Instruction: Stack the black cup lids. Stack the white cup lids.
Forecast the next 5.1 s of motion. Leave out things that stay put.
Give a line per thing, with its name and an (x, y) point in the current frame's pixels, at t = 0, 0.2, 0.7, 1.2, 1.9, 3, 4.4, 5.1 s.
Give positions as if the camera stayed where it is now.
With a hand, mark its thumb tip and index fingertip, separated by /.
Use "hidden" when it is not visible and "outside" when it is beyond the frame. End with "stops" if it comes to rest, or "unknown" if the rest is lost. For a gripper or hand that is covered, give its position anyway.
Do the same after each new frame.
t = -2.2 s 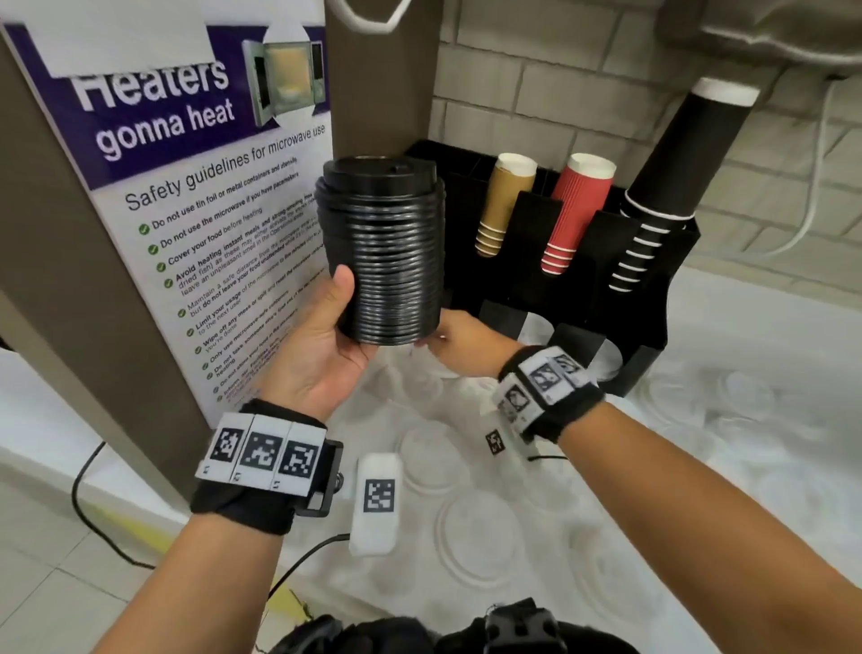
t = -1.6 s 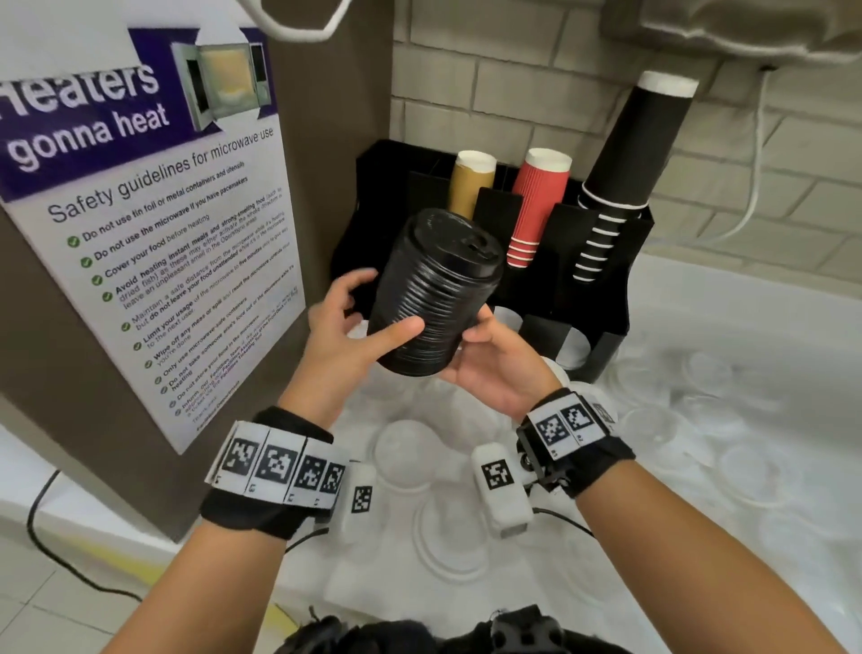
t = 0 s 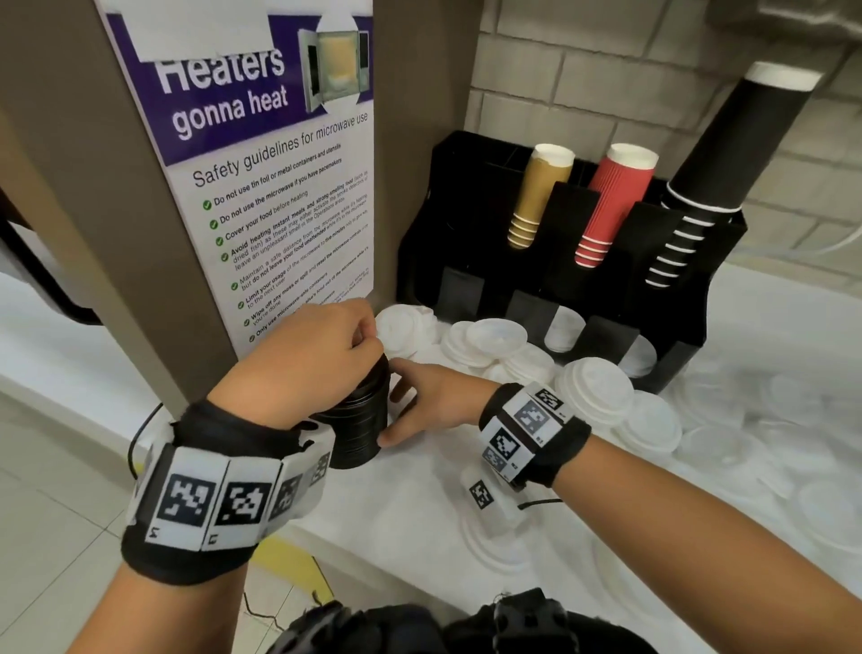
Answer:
stack of black cup lids: (353, 415) (353, 413) (365, 381) stops
stack of white cup lids: (563, 328) (563, 328) (562, 330) (562, 332) (572, 299) (466, 320) (461, 327) (480, 337)
white cup lid: hidden hidden hidden hidden hidden hidden (514, 332) (491, 340)
left hand: (374, 330)/(377, 339) (360, 327)/(370, 339) (423, 320)/(436, 320) (481, 295)/(502, 294) (488, 293)/(503, 292) (486, 314)/(503, 272) (468, 280)/(478, 264) (481, 288)/(500, 268)
right hand: (377, 442)/(371, 378) (367, 439)/(363, 374) (467, 316)/(466, 302) (556, 293)/(560, 288) (582, 286)/(586, 276) (493, 352)/(501, 279) (505, 372)/(526, 295) (471, 373)/(490, 297)

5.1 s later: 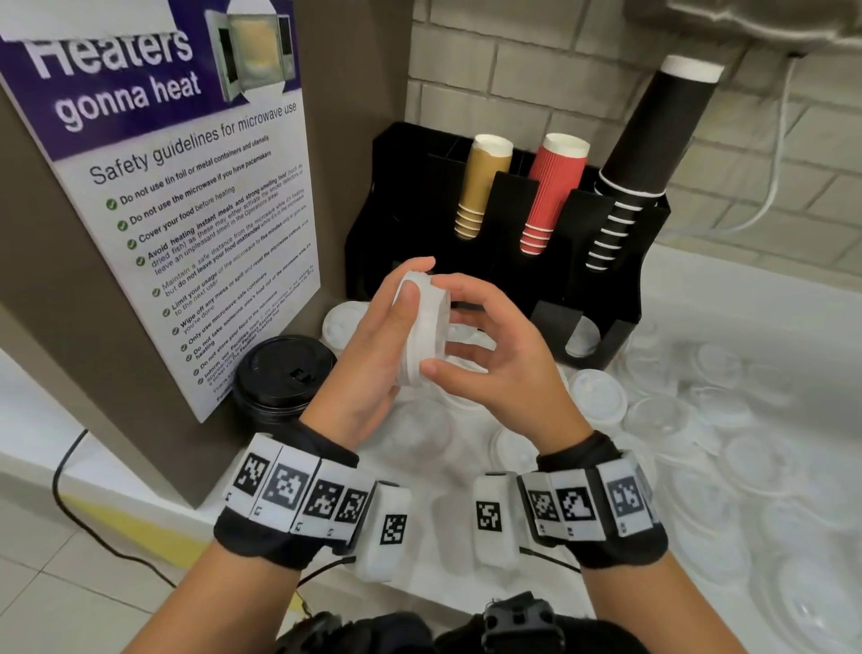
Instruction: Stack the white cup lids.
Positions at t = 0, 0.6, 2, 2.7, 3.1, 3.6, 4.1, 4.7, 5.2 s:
stack of white cup lids: (422, 328) (382, 315) (428, 327) (316, 276) (308, 281) (318, 282) (369, 313) (439, 335) (437, 333)
white cup lid: hidden (422, 401) (444, 331) hidden hidden hidden hidden hidden hidden
white cup lid: hidden hidden hidden (394, 364) (384, 368) (385, 407) (435, 318) (486, 344) hidden
left hand: (419, 279)/(442, 258) (408, 300)/(399, 260) (430, 289)/(445, 259) (340, 245)/(321, 215) (325, 248)/(313, 217) (338, 251)/(324, 220) (395, 292)/(381, 255) (446, 301)/(449, 260) (474, 318)/(458, 269)
right hand: (419, 365)/(434, 287) (404, 412)/(399, 374) (434, 361)/(444, 278) (474, 280)/(455, 277) (399, 394)/(397, 365) (395, 434)/(366, 376) (431, 337)/(432, 279) (454, 362)/(464, 290) (447, 357)/(458, 284)

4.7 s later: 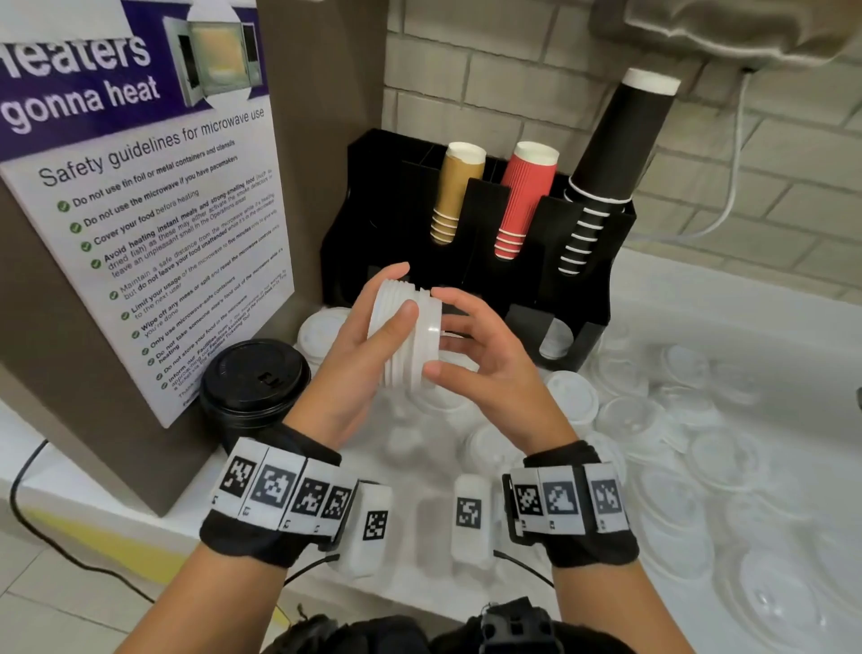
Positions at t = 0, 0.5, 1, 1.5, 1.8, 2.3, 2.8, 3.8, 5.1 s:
stack of white cup lids: (405, 337) (404, 335) (346, 303) (321, 292) (311, 291) (319, 296) (380, 328) (400, 338) (409, 331)
white cup lid: hidden hidden (406, 338) (340, 390) (340, 390) (340, 390) hidden hidden hidden
white cup lid: (437, 385) (437, 385) (437, 385) (437, 385) (431, 382) (407, 363) (464, 327) (425, 341) hidden
left hand: (411, 303)/(416, 263) (438, 319)/(425, 272) (371, 286)/(349, 243) (344, 273)/(323, 233) (336, 269)/(312, 227) (347, 277)/(324, 236) (402, 310)/(389, 270) (431, 336)/(415, 276) (426, 314)/(417, 272)
right hand: (420, 364)/(431, 293) (413, 359)/(424, 286) (439, 340)/(431, 331) (427, 314)/(420, 310) (439, 407)/(408, 357) (411, 393)/(383, 333) (464, 343)/(472, 289) (417, 355)/(422, 291) (429, 372)/(450, 304)

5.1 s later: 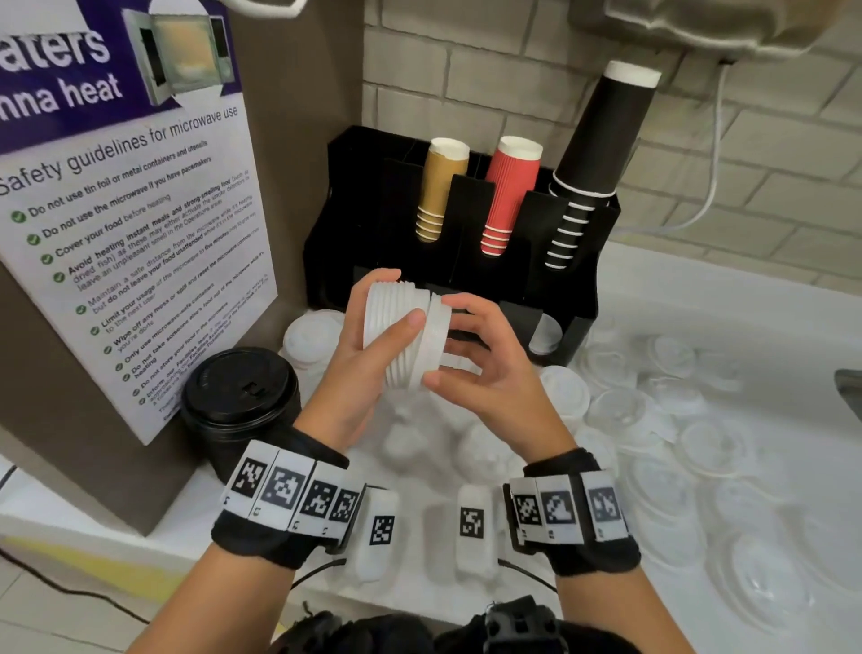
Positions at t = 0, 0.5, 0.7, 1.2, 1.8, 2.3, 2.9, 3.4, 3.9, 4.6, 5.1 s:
stack of white cup lids: (399, 334) (417, 337) (416, 335) (368, 317) (358, 317) (365, 324) (396, 330) (419, 340) (406, 338) (385, 339) (382, 329)
white cup lid: hidden hidden hidden (486, 394) (486, 394) (452, 402) (472, 350) (486, 356) hidden hidden hidden
small white cup lid: hidden hidden hidden hidden hidden hidden hidden hidden hidden (502, 367) (472, 362)
left hand: (416, 318)/(405, 274) (437, 322)/(430, 275) (446, 334)/(427, 277) (387, 302)/(363, 259) (389, 301)/(352, 255) (399, 311)/(361, 261) (428, 322)/(396, 260) (441, 340)/(425, 271) (441, 346)/(414, 274) (412, 336)/(385, 276) (406, 320)/(381, 270)
right hand: (421, 376)/(440, 306) (435, 372)/(448, 297) (436, 362)/(442, 288) (506, 387)/(505, 346) (478, 379)/(470, 338) (468, 416)/(434, 367) (438, 369)/(460, 299) (442, 372)/(451, 295) (435, 370)/(437, 288) (498, 381)/(497, 343) (471, 366)/(465, 320)

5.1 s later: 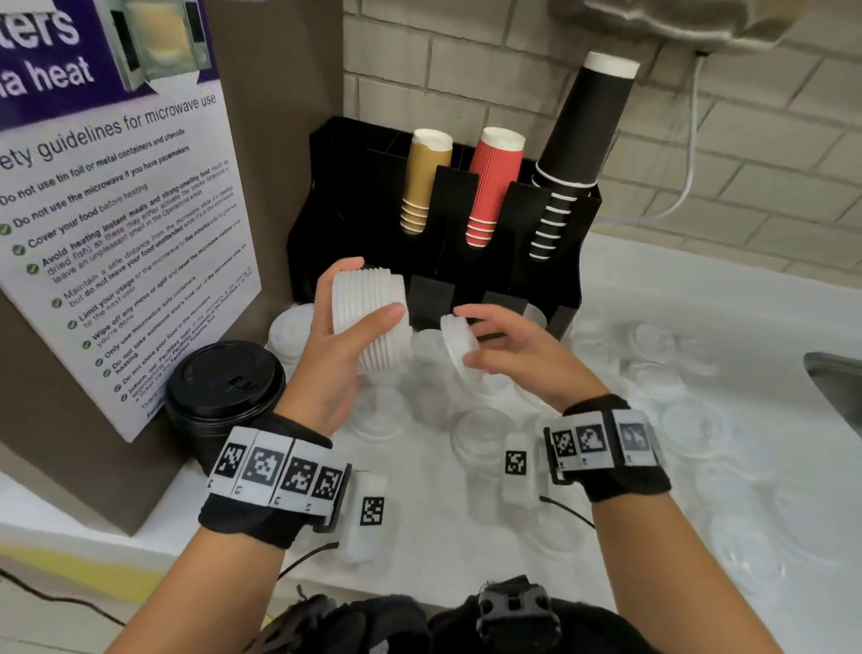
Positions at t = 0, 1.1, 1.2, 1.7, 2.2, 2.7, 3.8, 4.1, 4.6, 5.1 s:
stack of white cup lids: (370, 320) (353, 314) (356, 314) (367, 315) (380, 331) (403, 330) (435, 345) (416, 343) (429, 359) (437, 361)
small white cup lid: (461, 351) (423, 404) stops
small white cup lid: (483, 437) (483, 437) (483, 437) (480, 371) hidden hidden hidden hidden hidden hidden
white cup lid: (492, 453) (492, 453) (492, 453) (492, 453) (486, 389) (454, 333) (465, 349) hidden hidden hidden
white cup lid: (550, 521) (550, 521) (550, 521) (550, 521) (550, 521) (550, 521) (550, 521) (550, 512) (514, 399) (469, 365)
left hand: (394, 310)/(368, 260) (370, 302)/(340, 249) (375, 302)/(345, 252) (385, 305)/(357, 255) (401, 319)/(377, 271) (427, 322)/(401, 274) (472, 350)/(434, 291) (445, 340)/(415, 290) (460, 358)/(430, 306) (458, 364)/(438, 305)
right hand: (459, 355)/(453, 310) (483, 380)/(465, 344) (480, 431)/(459, 384) (494, 410)/(470, 354) (491, 420)/(460, 367) (447, 356)/(462, 296) (470, 382)/(471, 312) (572, 548)/(501, 474) (516, 426)/(515, 362) (465, 380)/(480, 325)

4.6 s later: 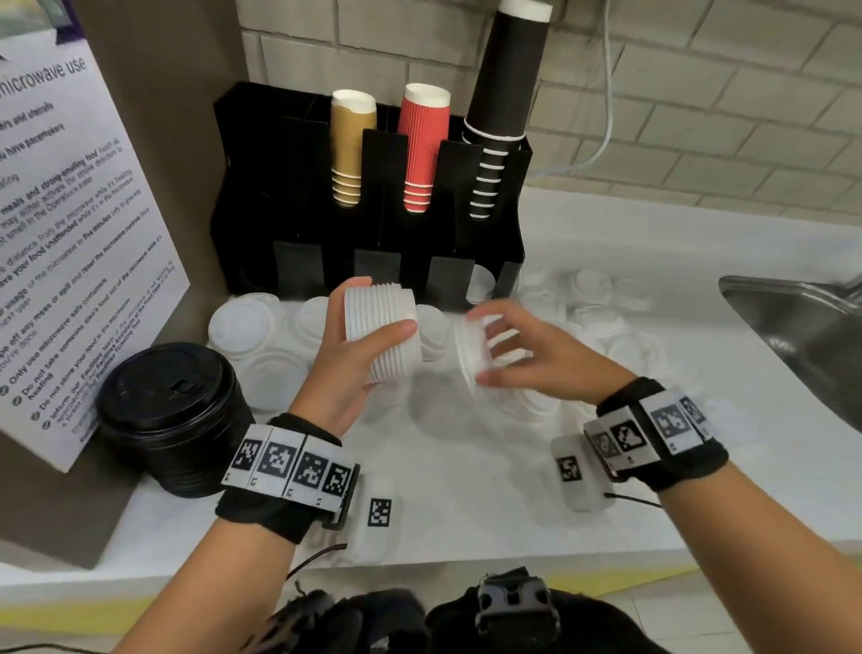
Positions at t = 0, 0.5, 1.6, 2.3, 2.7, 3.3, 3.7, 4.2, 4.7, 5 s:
stack of white cup lids: (382, 330) (391, 331) (365, 304) (371, 300) (381, 308) (415, 322) (426, 330) (484, 321) (511, 423) (485, 419)
white cup lid: (471, 356) (424, 330) hidden hidden hidden hidden hidden hidden hidden hidden
white cup lid: hidden hidden (518, 384) (518, 384) (506, 383) (471, 315) (481, 324) hidden hidden hidden
left hand: (413, 325)/(375, 277) (412, 331)/(384, 275) (388, 305)/(354, 254) (387, 296)/(353, 247) (399, 306)/(366, 258) (440, 330)/(403, 267) (459, 340)/(422, 271) (484, 306)/(483, 296) (459, 453)/(450, 425) (451, 416)/(441, 366)
right hand: (477, 382)/(467, 321) (421, 346)/(429, 289) (520, 386)/(505, 333) (507, 373)/(482, 330) (506, 411)/(476, 365) (452, 340)/(460, 282) (456, 349)/(462, 286) (515, 311)/(501, 279) (517, 404)/(513, 377) (492, 399)/(490, 382)

